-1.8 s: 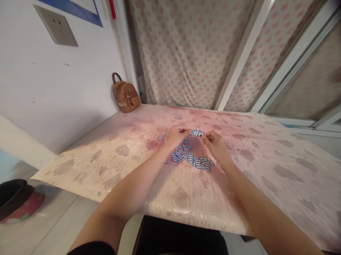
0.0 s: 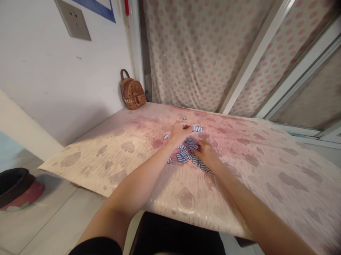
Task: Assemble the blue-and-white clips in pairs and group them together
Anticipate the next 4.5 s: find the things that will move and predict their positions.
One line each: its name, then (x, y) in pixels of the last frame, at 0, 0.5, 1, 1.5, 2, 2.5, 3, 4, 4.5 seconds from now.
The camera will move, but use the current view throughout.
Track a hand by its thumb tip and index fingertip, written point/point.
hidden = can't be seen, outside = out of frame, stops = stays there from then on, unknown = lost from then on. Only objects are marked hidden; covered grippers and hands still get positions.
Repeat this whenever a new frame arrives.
stack of blue-and-white clips: (198, 129) (202, 134) (205, 134) (207, 137) (207, 136) (208, 136) (207, 136) (194, 123) (195, 126)
left hand: (192, 128)/(194, 130) (196, 132)/(197, 133) (198, 133)/(199, 134) (203, 135)/(204, 136) (206, 135)/(204, 135) (205, 136)/(205, 135) (204, 135)/(205, 136) (191, 122)/(192, 123) (192, 125)/(193, 125)
right hand: (193, 149)/(196, 150) (210, 136)/(209, 139) (214, 134)/(216, 138) (211, 137)/(209, 137) (211, 136)/(212, 138) (210, 136)/(212, 139) (209, 137)/(211, 135) (197, 151)/(198, 153) (198, 157)/(198, 156)

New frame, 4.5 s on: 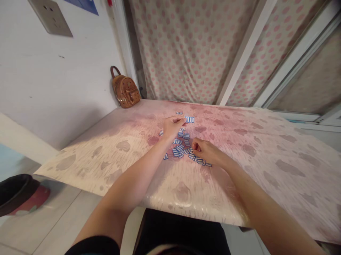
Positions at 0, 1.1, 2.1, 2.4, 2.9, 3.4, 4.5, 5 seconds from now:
stack of blue-and-white clips: (190, 120) (198, 131) (201, 129) (201, 129) (202, 128) (200, 130) (181, 114) (180, 115)
left hand: (186, 119)/(187, 119) (195, 128)/(196, 130) (197, 127)/(198, 129) (197, 127)/(198, 129) (198, 127)/(198, 129) (198, 129)/(197, 129) (181, 116)/(176, 116) (178, 117)/(174, 116)
right hand: (194, 151)/(194, 150) (204, 131)/(201, 131) (200, 133)/(201, 123) (203, 132)/(200, 126) (203, 132)/(201, 126) (205, 130)/(205, 134) (219, 141)/(216, 142) (218, 142)/(213, 146)

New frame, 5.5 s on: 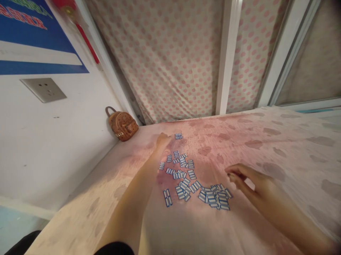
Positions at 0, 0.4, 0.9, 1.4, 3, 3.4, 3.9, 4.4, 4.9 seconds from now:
stack of blue-and-white clips: hidden hidden hidden hidden hidden hidden (186, 152) (196, 160) (200, 160)
blue-and-white clip: hidden hidden hidden hidden (220, 150) (217, 149) (210, 153) (202, 159) hidden
left hand: (173, 138)/(171, 137) (187, 166)/(181, 154) (208, 180)/(203, 164) (173, 158)/(177, 155) (181, 160)/(182, 157) (181, 158)/(180, 156) (183, 152)/(184, 152) (194, 159)/(193, 158) (199, 162)/(197, 161)
right hand: (231, 175)/(227, 177) (230, 159)/(229, 165) (215, 149)/(211, 152) (209, 168)/(206, 165) (220, 153)/(218, 149) (220, 154)/(216, 154) (213, 156)/(210, 158) (204, 162)/(208, 166) (203, 163)/(209, 168)

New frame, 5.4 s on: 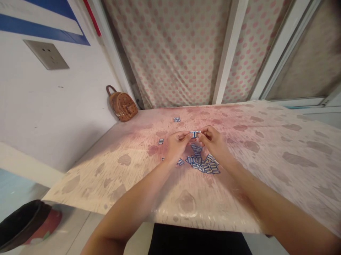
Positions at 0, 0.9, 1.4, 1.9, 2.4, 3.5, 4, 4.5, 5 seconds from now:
stack of blue-and-white clips: (196, 134) (184, 131) (188, 134) (190, 135) (193, 137) (193, 136) (183, 132) (186, 133) (193, 136)
left hand: (194, 133)/(195, 135) (182, 129)/(182, 131) (184, 132)/(185, 134) (187, 133)/(187, 135) (192, 136)/(192, 137) (189, 134)/(190, 136) (180, 130)/(182, 132) (182, 132)/(184, 133) (189, 135)/(191, 136)
right hand: (198, 134)/(200, 136) (199, 149)/(203, 148) (204, 133)/(201, 134) (202, 132)/(202, 135) (198, 137)/(199, 140) (195, 139)/(191, 133) (196, 149)/(200, 149) (200, 140)/(200, 142) (198, 137)/(202, 139)

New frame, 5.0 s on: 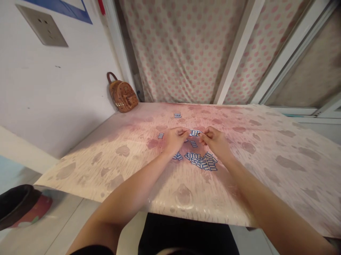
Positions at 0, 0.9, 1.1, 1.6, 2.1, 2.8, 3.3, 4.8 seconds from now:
stack of blue-and-white clips: (194, 133) (195, 132) (188, 128) (188, 129) (189, 130) (204, 143) (205, 145) (195, 136)
blue-and-white clip: (194, 144) (194, 144) (194, 144) (195, 144) (201, 135) (203, 130) (203, 132) hidden
left hand: (190, 131)/(192, 132) (190, 131)/(192, 132) (184, 127)/(185, 128) (185, 128)/(186, 130) (186, 129)/(186, 130) (201, 139)/(202, 139) (202, 142)/(203, 142) (194, 133)/(193, 135)
right hand: (199, 134)/(203, 137) (201, 133)/(203, 136) (198, 141)/(194, 139) (195, 145)/(192, 143) (200, 136)/(199, 138) (203, 132)/(205, 128) (202, 132)/(206, 131) (199, 135)/(202, 138)

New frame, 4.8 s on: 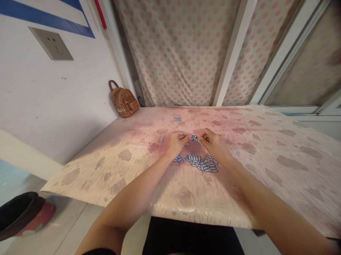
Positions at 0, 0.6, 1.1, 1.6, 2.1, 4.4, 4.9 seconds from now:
stack of blue-and-white clips: (194, 138) (196, 139) (196, 136) (195, 136) (194, 136) (181, 118) (181, 118)
right hand: (199, 137)/(201, 140) (198, 138)/(201, 141) (196, 140)/(193, 134) (198, 135)/(199, 141) (197, 136)/(199, 141) (231, 139)/(225, 142) (227, 135)/(226, 138)

